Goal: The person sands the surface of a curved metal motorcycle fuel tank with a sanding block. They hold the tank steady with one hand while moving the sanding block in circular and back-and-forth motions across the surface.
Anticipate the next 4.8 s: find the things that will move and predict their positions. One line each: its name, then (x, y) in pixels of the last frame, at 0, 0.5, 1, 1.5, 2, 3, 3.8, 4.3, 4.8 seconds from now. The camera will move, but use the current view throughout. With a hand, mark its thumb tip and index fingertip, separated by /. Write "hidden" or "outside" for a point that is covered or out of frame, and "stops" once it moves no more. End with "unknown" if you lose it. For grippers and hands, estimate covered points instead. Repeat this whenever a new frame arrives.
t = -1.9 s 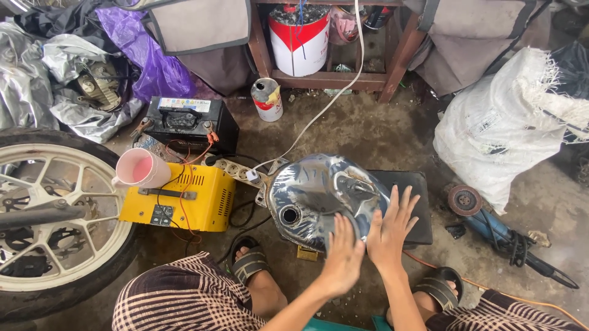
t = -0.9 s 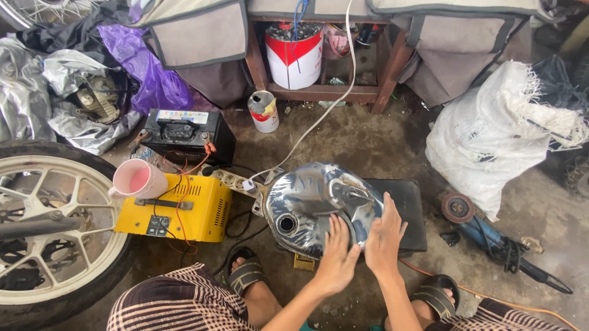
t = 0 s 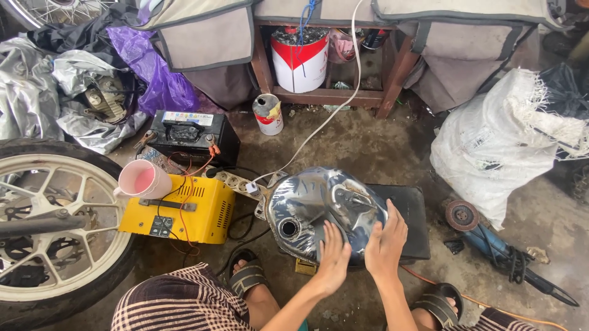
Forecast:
dark metal motorcycle fuel tank: (326, 212) (326, 214) (326, 214) (335, 207) stops
dark grey sandpaper pad: (329, 231) (329, 232) (329, 229) (333, 218) (335, 213) (347, 218) (337, 209) (353, 212) (352, 208)
left hand: (349, 241)/(332, 223) (347, 244)/(335, 223) (347, 243)/(334, 220) (351, 235)/(341, 213) (344, 220)/(333, 200) (366, 231)/(350, 214) (354, 209)/(337, 201) (370, 227)/(351, 208) (362, 225)/(350, 204)
right hand: (379, 225)/(388, 202) (377, 225)/(388, 202) (372, 216)/(387, 199) (380, 216)/(394, 202) (379, 218)/(399, 204) (373, 199)/(370, 192) (371, 199)/(368, 192) (366, 201)/(374, 191) (374, 203)/(368, 191)

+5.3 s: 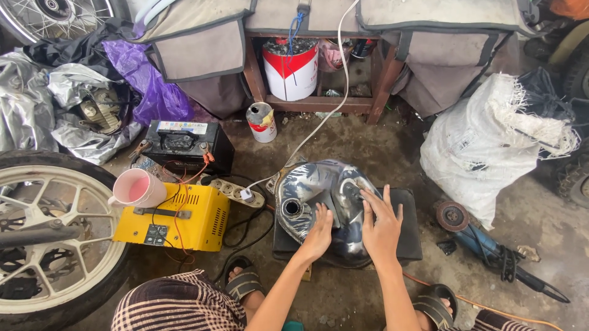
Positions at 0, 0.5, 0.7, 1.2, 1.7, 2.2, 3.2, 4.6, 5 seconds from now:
dark grey sandpaper pad: (323, 208) (335, 207) (321, 203) (328, 208) (339, 210) (334, 208) (327, 224) (318, 208) (322, 209)
left hand: (328, 212)/(322, 204) (343, 211)/(336, 201) (335, 210)/(321, 198) (342, 213)/(327, 204) (351, 225)/(337, 207) (349, 222)/(335, 205) (325, 203)/(324, 216) (336, 204)/(319, 211) (337, 203)/(319, 202)

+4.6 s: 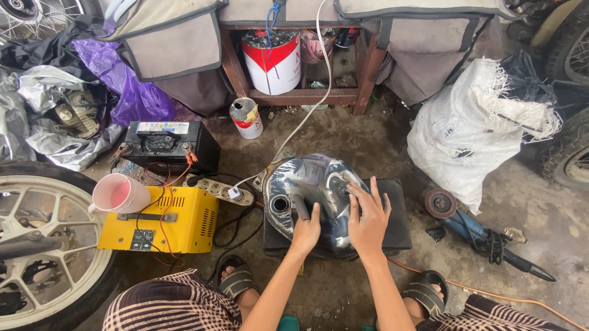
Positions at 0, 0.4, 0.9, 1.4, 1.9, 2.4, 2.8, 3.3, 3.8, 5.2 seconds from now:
dark grey sandpaper pad: (305, 204) (309, 205) (309, 206) (306, 203) (309, 206) (316, 215) (317, 209) (306, 200) (299, 205) (314, 215)
left hand: (322, 199)/(307, 207) (323, 198)/(305, 197) (326, 208)/(308, 210) (317, 203)/(304, 204) (323, 208)/(310, 206) (335, 221)/(318, 206) (334, 216)/(324, 200) (325, 208)/(315, 199) (311, 207)/(302, 202) (338, 217)/(324, 210)

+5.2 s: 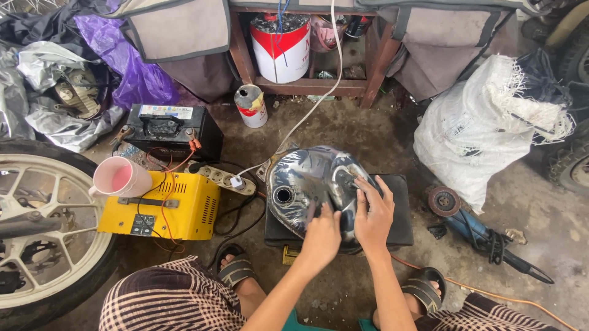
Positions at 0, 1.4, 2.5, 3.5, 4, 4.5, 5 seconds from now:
dark grey sandpaper pad: (320, 208) (328, 208) (310, 196) (319, 205) (321, 207) (318, 203) (310, 195)
left hand: (344, 211)/(329, 203) (344, 213)/(336, 204) (329, 205)/(320, 206) (341, 210)/(330, 208) (344, 213)/(334, 211) (336, 210)/(327, 210) (327, 206)/(318, 203)

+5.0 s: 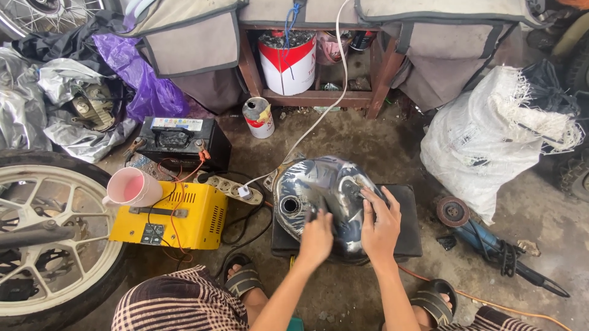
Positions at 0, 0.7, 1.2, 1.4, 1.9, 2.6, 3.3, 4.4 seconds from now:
dark grey sandpaper pad: (317, 205) (326, 216) (335, 227) (334, 227) (311, 210) (334, 225) (318, 217) (324, 218)
left hand: (334, 215)/(325, 213) (346, 225)/(337, 222) (351, 236)/(346, 228) (350, 238)/(344, 227) (324, 217)/(317, 212) (347, 236)/(341, 222) (333, 225)/(328, 219) (343, 225)/(335, 227)

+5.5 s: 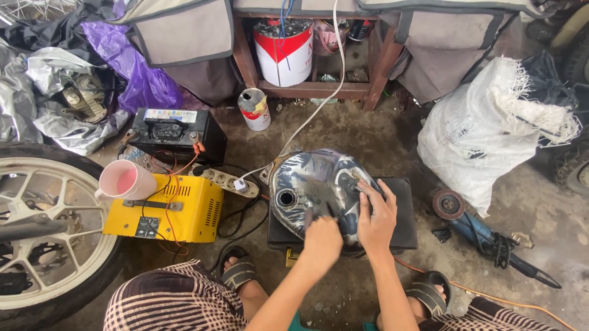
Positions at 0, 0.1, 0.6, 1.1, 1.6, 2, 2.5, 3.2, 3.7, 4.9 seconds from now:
dark grey sandpaper pad: (320, 213) (303, 210) (315, 212) (322, 219) (318, 218) (316, 218) (307, 223) (316, 231) (305, 227) (313, 226)
left hand: (333, 222)/(327, 222) (318, 214)/(313, 222) (333, 220)/(325, 217) (356, 223)/(333, 208) (358, 236)/(331, 207) (347, 224)/(325, 206) (326, 221)/(317, 207) (338, 236)/(330, 216) (324, 228)/(319, 213) (331, 225)/(325, 210)

